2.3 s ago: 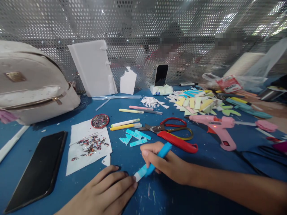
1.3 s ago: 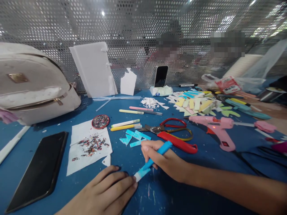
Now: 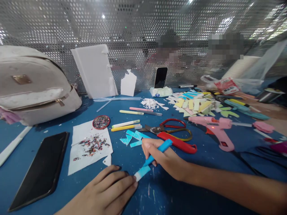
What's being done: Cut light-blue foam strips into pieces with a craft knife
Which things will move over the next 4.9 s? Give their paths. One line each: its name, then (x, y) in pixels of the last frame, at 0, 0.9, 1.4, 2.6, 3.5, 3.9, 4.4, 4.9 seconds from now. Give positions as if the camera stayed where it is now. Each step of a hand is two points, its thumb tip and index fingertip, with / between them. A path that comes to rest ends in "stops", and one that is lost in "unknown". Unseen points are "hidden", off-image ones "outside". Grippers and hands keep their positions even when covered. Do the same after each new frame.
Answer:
blue marker pen: (157, 153) (159, 153) (159, 150) (159, 153) (159, 151) (165, 158) (164, 158) (162, 158)
left hand: (126, 203)/(138, 185) (127, 203)/(138, 185) (126, 202)/(138, 185) (124, 199)/(135, 184) (124, 198)/(135, 185) stops
right hand: (142, 143)/(151, 160) (143, 140)/(152, 160) (144, 139)/(152, 158) (141, 146)/(138, 151) (142, 145)/(139, 150) (146, 154)/(143, 157) (144, 152)/(148, 163) (143, 154)/(151, 163)

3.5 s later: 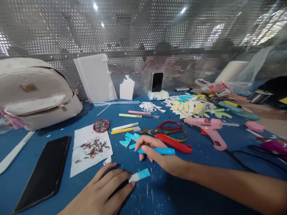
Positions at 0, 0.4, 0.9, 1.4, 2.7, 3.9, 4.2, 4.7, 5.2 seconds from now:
blue marker pen: (155, 151) (161, 157) (161, 157) (159, 157) (151, 158) stops
right hand: (140, 146)/(137, 151) (143, 154)/(141, 157) (142, 152)/(146, 162) (141, 154)/(149, 163) (136, 154)/(148, 160) stops

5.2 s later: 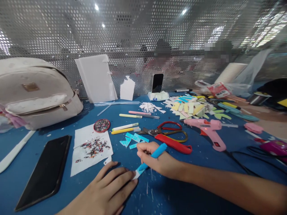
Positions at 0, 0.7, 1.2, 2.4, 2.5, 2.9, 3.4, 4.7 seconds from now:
right hand: (137, 153)/(148, 160) (135, 156)/(148, 161) (135, 156)/(149, 161) (134, 158)/(148, 163) (134, 158)/(147, 163) (134, 157)/(148, 163) (134, 156)/(147, 163) (135, 154)/(148, 164)

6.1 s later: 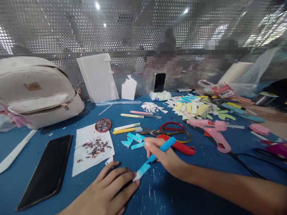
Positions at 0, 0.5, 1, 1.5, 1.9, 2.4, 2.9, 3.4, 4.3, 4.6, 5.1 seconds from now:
blue marker pen: (160, 151) (158, 155) (158, 161) (162, 167) (161, 169) (160, 168) (160, 169) (160, 169) (160, 168) (158, 160) (157, 160)
blue and white foam strip: (142, 172) (144, 177) (145, 181) (141, 186) (139, 186) (135, 181) (136, 179) (136, 180) (132, 178) stops
left hand: (127, 197)/(140, 183) (126, 197)/(138, 186) (124, 193)/(136, 183) (123, 190)/(136, 181) (122, 190)/(136, 181) (118, 191)/(135, 176) (116, 191)/(136, 175) (115, 191)/(136, 175) (118, 191)/(137, 178) (128, 200)/(143, 188) (125, 204)/(136, 182)
right hand: (143, 141)/(151, 158) (138, 149)/(146, 160) (140, 158)/(148, 168) (142, 167)/(150, 177) (142, 170)/(150, 179) (141, 171)/(148, 179) (142, 172)/(148, 178) (142, 171)/(148, 178) (142, 171)/(149, 178) (139, 158)/(142, 164) (140, 158)/(141, 163)

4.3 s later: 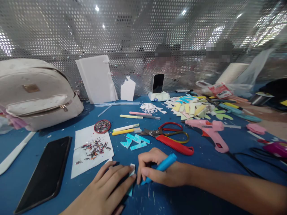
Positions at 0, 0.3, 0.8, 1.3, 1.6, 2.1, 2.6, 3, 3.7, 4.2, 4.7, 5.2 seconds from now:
blue marker pen: (159, 169) (156, 161) (156, 160) (154, 166) (152, 167) (153, 167) (152, 168) (152, 167) (152, 166) (153, 164) stops
left hand: (117, 192)/(136, 179) (128, 201)/(142, 189) (125, 205)/(135, 184) (121, 197)/(135, 183) (121, 198)/(135, 185) (120, 197)/(136, 185) (122, 197)/(136, 184) (126, 200)/(137, 185) (125, 199)/(136, 184) (124, 199)/(136, 184) (125, 198)/(137, 184) (124, 197)/(136, 184)
right hand: (141, 172)/(148, 179) (138, 159)/(141, 165) (139, 159)/(140, 164) (137, 168)/(143, 170) (136, 170)/(140, 171) (137, 171)/(142, 172) (136, 173)/(142, 172) (136, 172)/(142, 172) (135, 170)/(144, 171) (135, 167)/(144, 170) (135, 166)/(145, 169) (135, 165)/(146, 168)

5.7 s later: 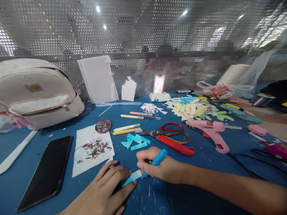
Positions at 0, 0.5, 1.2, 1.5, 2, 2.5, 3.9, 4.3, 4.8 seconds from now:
left hand: (123, 195)/(137, 183) (122, 194)/(137, 183) (123, 195)/(137, 183) (123, 195)/(137, 184) (121, 194)/(137, 183) (121, 194)/(137, 183) (120, 193)/(136, 182) (119, 194)/(137, 183) (117, 192)/(137, 183)
right hand: (135, 164)/(148, 168) (136, 162)/(148, 167) (137, 162)/(149, 168) (136, 161)/(148, 168) (137, 159)/(148, 167) (137, 158)/(148, 166) (137, 157)/(147, 168) stops

